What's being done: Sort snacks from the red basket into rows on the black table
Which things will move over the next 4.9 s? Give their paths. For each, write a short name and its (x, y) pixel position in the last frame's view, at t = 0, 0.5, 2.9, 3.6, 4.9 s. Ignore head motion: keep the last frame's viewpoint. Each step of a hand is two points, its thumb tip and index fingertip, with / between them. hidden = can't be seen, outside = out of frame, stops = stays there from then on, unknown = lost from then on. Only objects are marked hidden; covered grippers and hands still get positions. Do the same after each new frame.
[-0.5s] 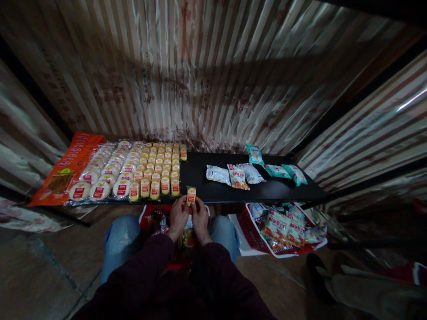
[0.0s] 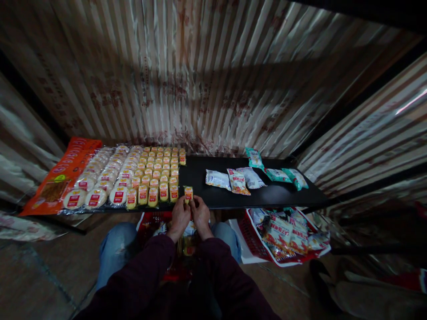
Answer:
small yellow snack packet with red label: (188, 194) (187, 186) (183, 163) stops
left hand: (187, 205)/(188, 197) (190, 193)/(189, 188) unknown
right hand: (192, 200)/(193, 197) (191, 193)/(190, 189) (187, 170)/(186, 163) (187, 166)/(186, 158) (191, 193)/(186, 188)

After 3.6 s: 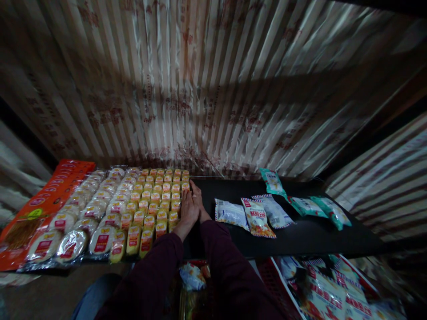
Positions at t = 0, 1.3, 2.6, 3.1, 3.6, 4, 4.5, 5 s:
small yellow snack packet with red label: hidden hidden (170, 278) (171, 278) (173, 278) (173, 289) (169, 292) (168, 292)
left hand: (194, 197)/(193, 192) (196, 239)/(198, 230) (170, 305)/(172, 297) unknown
right hand: (190, 193)/(189, 183) (195, 235)/(188, 227) (172, 305)/(170, 290) unknown

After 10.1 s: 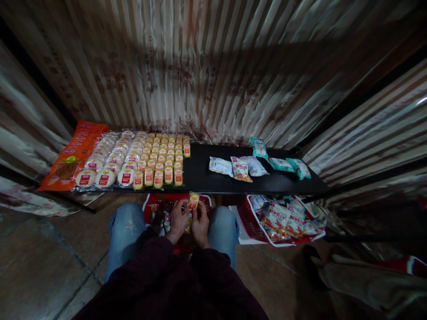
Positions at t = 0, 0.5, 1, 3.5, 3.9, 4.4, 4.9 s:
small yellow snack packet with red label: (193, 201) (197, 181) (195, 171) (189, 154) stops
left hand: (186, 207)/(190, 204) (191, 191)/(194, 185) (192, 181)/(193, 175) unknown
right hand: (195, 209)/(197, 201) (198, 189)/(199, 182) (196, 179)/(197, 172) (191, 160)/(191, 153) (192, 160)/(191, 153) (192, 162)/(192, 154) (195, 176)/(192, 170)

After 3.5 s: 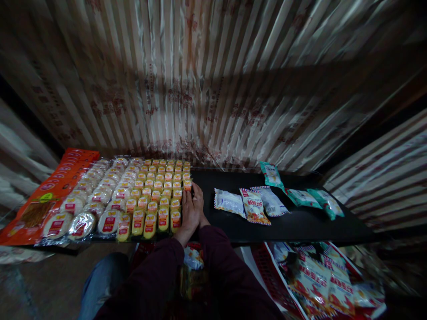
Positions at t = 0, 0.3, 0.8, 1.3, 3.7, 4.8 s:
small yellow snack packet with red label: hidden hidden hidden hidden (169, 271) (168, 280)
right hand: (191, 194)/(190, 184) (191, 194)/(190, 184) (192, 195)/(192, 184) (196, 216)/(191, 207) (175, 274)/(172, 279) (176, 281)/(177, 272)

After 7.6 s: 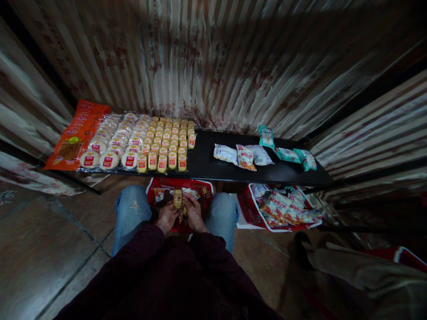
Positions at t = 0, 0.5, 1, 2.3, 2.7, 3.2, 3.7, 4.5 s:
small yellow snack packet with red label: (177, 199) (176, 200) (177, 196) (187, 196) (192, 189) (197, 174) (199, 164) (199, 152)
left hand: (175, 203)/(175, 201) (175, 204)/(174, 201) (178, 203)/(176, 199) (183, 206)/(184, 199) (185, 201)/(189, 191) (190, 187)/(194, 177) (195, 176)/(198, 167) (200, 160)/(201, 156)
right hand: (184, 200)/(184, 195) (183, 199)/(181, 195) (182, 201)/(180, 197) (189, 202)/(189, 195) (193, 195)/(194, 189) (197, 180)/(199, 173) (199, 169)/(201, 163) (199, 159)/(200, 154)

